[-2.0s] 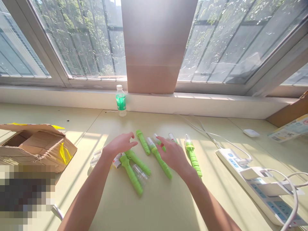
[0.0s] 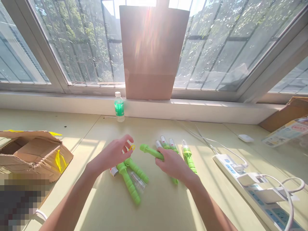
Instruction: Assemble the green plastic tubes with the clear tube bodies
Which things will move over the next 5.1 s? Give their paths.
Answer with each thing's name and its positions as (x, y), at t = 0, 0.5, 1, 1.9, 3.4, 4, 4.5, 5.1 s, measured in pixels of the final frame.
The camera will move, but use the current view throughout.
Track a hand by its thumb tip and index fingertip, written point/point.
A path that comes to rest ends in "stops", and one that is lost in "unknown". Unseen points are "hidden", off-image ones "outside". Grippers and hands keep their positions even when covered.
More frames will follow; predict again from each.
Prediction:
green plastic tube: (155, 153) (158, 148) (155, 146) (156, 147) (157, 145) (159, 145) stops
yellow plastic ring: (132, 148) (134, 133) (137, 133) (140, 137) (143, 135) (144, 133) stops
left hand: (132, 151)/(133, 147) (136, 133)/(135, 130) (136, 132)/(137, 128) (143, 134)/(144, 137) (150, 146)/(139, 138) (151, 144)/(141, 136) stops
right hand: (160, 160)/(161, 161) (159, 154)/(162, 156) (155, 152)/(155, 152) (158, 151)/(152, 145) (161, 149)/(156, 141) (160, 148)/(156, 140) (160, 150)/(156, 140) (158, 150)/(152, 143)

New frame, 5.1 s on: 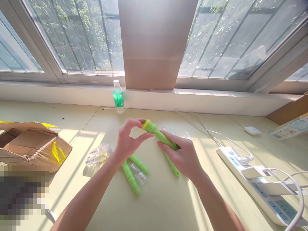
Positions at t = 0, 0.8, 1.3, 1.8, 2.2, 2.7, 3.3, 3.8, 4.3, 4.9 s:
yellow plastic ring: (146, 124) (149, 124) (149, 124) (151, 126) (152, 127) stops
left hand: (153, 135)/(142, 128) (154, 135)/(144, 128) (154, 135)/(145, 129) (153, 136)/(146, 130) (154, 136)/(147, 131) stops
right hand: (160, 143)/(154, 135) (159, 142)/(157, 145) (162, 139)/(162, 149) (159, 141)/(159, 144) (156, 143)/(160, 142) (159, 140)/(156, 141) (159, 141)/(157, 148) (159, 140)/(155, 140) (160, 139)/(159, 141) (158, 141)/(159, 141)

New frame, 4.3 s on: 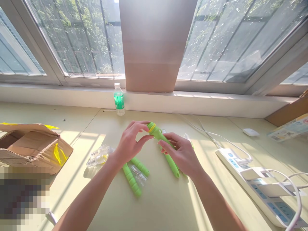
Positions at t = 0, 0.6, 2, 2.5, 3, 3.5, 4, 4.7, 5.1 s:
right hand: (160, 141)/(159, 142) (158, 142)/(159, 143) (161, 142)/(161, 139) (158, 145)/(160, 140) (160, 142)/(160, 142) (162, 139)/(156, 142) (162, 140)/(161, 147) (162, 140)/(162, 147) (164, 139)/(162, 150)

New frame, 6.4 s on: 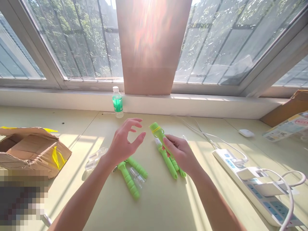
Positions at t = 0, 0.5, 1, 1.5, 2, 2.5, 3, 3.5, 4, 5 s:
green plastic tube: (164, 142) (165, 141) (164, 142) (163, 142) (160, 142) (157, 146) (157, 146) (159, 145) (165, 142) (161, 144)
yellow plastic ring: (157, 130) (157, 130) (156, 131) (155, 132) (153, 133) (146, 142) (147, 141) (152, 137) (160, 129) (154, 135)
white light insert with red button: hidden hidden hidden (112, 142) (121, 123) (136, 136) (137, 137) (141, 127) (153, 116) (144, 123)
clear plastic tube body: (137, 177) (137, 177) (137, 177) (137, 177) (137, 177) (137, 177) (137, 177) (137, 177) (133, 161) (124, 126)
left hand: (144, 134)/(142, 129) (116, 167)/(124, 164) (110, 173)/(122, 172) (108, 143)/(105, 135) (121, 115)/(123, 114) (137, 127)/(139, 133) (138, 130)/(138, 123) (141, 134)/(135, 116) (139, 189)/(143, 182) (123, 116)/(129, 117)
right hand: (163, 138)/(166, 150) (163, 138)/(166, 150) (163, 139)/(166, 150) (162, 139)/(164, 151) (160, 141)/(159, 150) (155, 147)/(149, 146) (156, 149)/(152, 142) (160, 141)/(154, 142) (166, 135)/(161, 139) (162, 139)/(155, 141)

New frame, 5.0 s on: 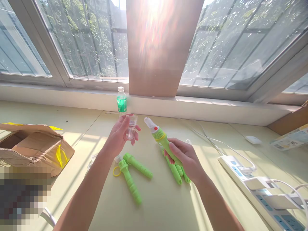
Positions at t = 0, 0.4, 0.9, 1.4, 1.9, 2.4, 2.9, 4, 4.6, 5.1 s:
green plastic tube: (168, 148) (164, 149) (162, 153) (164, 148) (165, 148) (160, 159) (150, 168) (146, 168) (146, 168) (151, 158)
yellow plastic ring: (161, 138) (155, 142) (151, 146) (153, 141) (155, 140) (148, 147) (142, 160) (140, 162) (141, 163) (145, 151)
white light insert with red button: (151, 125) (144, 134) (140, 139) (143, 133) (146, 132) (142, 139) hidden hidden hidden (140, 142)
clear plastic tube body: (131, 128) (131, 131) (136, 136) (141, 131) (143, 128) (139, 135) (138, 150) (138, 153) (137, 152) (140, 140)
left hand: (131, 117)/(135, 118) (141, 132)/(139, 129) (146, 135)/(142, 127) (144, 127)/(140, 121) (149, 131)/(142, 117) (145, 130)/(142, 118) (141, 125)/(136, 142) (144, 128)/(133, 149) (148, 129)/(134, 149) (142, 123)/(143, 129)
right hand: (170, 143)/(161, 144) (164, 148)/(159, 149) (157, 158)/(157, 151) (160, 150)/(158, 148) (160, 150)/(158, 146) (157, 153)/(151, 161) (139, 171)/(150, 176) (139, 176)/(149, 178) (139, 175)/(148, 178) (144, 161)/(145, 160)

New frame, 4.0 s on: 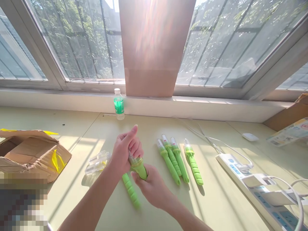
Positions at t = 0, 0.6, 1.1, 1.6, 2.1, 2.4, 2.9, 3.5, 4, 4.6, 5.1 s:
green plastic tube: (141, 171) (141, 171) (146, 161) (152, 156) (153, 152) (155, 153) (155, 153) (155, 153) (155, 153) (155, 153) hidden
yellow plastic ring: (137, 164) (138, 165) (142, 153) (150, 151) (154, 149) (154, 149) (154, 149) (154, 149) (154, 149) (154, 149) hidden
white light insert with red button: hidden hidden (137, 144) (146, 146) (151, 143) stops
clear plastic tube body: (133, 156) (132, 155) (136, 143) (146, 146) (151, 142) stops
green plastic tube: (135, 168) (135, 168) (135, 168) (135, 168) (135, 168) (135, 168) (135, 168) (132, 166) (136, 170) (142, 161) (156, 152)
yellow plastic ring: (114, 175) (114, 175) (114, 175) (114, 175) (114, 175) (114, 175) (114, 175) (114, 175) (118, 167) (122, 158) (143, 142)
left hand: (139, 130)/(129, 152) (143, 132)/(130, 152) (137, 125)/(139, 131) (114, 116)/(120, 121) (117, 121)/(118, 124) (118, 120)/(118, 116) (117, 160)/(119, 153) (121, 149)/(125, 145) (124, 164)/(121, 169) (122, 160)/(122, 164) (145, 147)/(144, 144)
right hand: (136, 179)/(146, 180) (136, 178)/(145, 181) (142, 164)/(142, 162) (160, 164)/(155, 150) (153, 156)/(153, 150) (150, 159)/(150, 155) (146, 164)/(146, 164) (137, 171)/(138, 168) (142, 177)/(140, 176) (149, 167)/(145, 168) (161, 157)/(153, 150)

